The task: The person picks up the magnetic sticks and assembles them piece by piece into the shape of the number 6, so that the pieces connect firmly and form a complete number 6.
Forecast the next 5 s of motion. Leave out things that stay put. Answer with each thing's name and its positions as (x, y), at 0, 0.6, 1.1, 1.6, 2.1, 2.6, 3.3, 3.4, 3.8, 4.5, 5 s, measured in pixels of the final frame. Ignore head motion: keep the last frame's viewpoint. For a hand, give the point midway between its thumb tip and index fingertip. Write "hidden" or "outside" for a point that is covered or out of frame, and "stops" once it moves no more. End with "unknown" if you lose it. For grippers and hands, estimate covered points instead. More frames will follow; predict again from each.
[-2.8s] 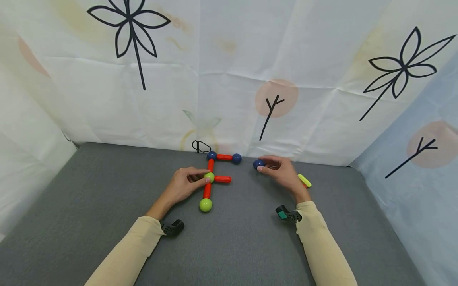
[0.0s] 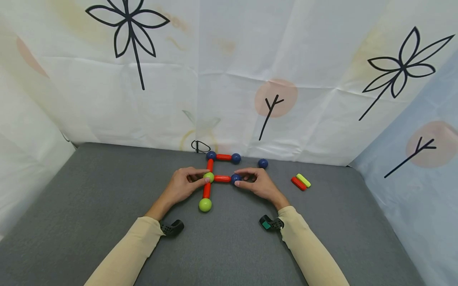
left hand: (208, 177) (208, 177) (209, 177) (207, 176) (203, 185) (205, 205) stops
right hand: (235, 179) (235, 179) (235, 179) (235, 179) (235, 179) (235, 179) (235, 179) (236, 179) (251, 174) (297, 178) (299, 184)

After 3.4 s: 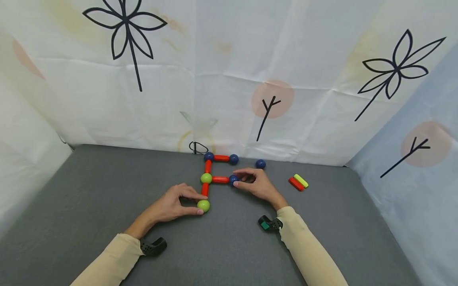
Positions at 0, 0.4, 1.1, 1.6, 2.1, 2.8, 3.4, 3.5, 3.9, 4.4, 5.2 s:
red magnetic stick: (296, 184) (296, 184) (296, 183) (296, 184) (297, 185) (279, 186) (238, 196) (233, 199) (224, 206) (222, 208) (219, 207)
right hand: (234, 179) (249, 174) (294, 179) (297, 184) (296, 186) (278, 188) (236, 199) (230, 201) (222, 207) (219, 209) (217, 208)

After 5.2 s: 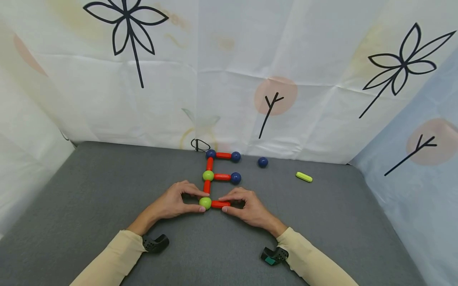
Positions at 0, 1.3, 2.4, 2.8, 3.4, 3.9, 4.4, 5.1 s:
dark blue magnetic ball: (263, 162) (263, 162) (263, 162) (261, 163) (259, 170) (258, 172) (256, 176) (248, 192)
right hand: (219, 206) (228, 196) (263, 164) (260, 166) (258, 170) (257, 172) (255, 177) (246, 193)

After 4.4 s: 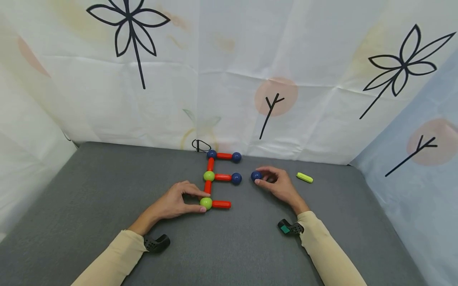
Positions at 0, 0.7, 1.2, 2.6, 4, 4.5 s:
dark blue magnetic ball: (256, 176) (248, 192) (243, 201) (237, 205) stops
right hand: (256, 178) (246, 193) (240, 203) (246, 193) (299, 173) (296, 175)

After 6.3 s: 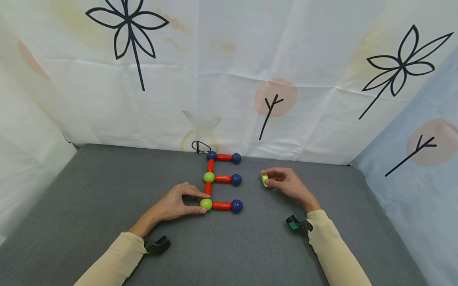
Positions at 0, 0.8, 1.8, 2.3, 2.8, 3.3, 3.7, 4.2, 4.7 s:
yellow-green magnetic stick: (266, 180) (245, 190) (240, 192) stops
right hand: (263, 179) (243, 189) (237, 191) (236, 191) stops

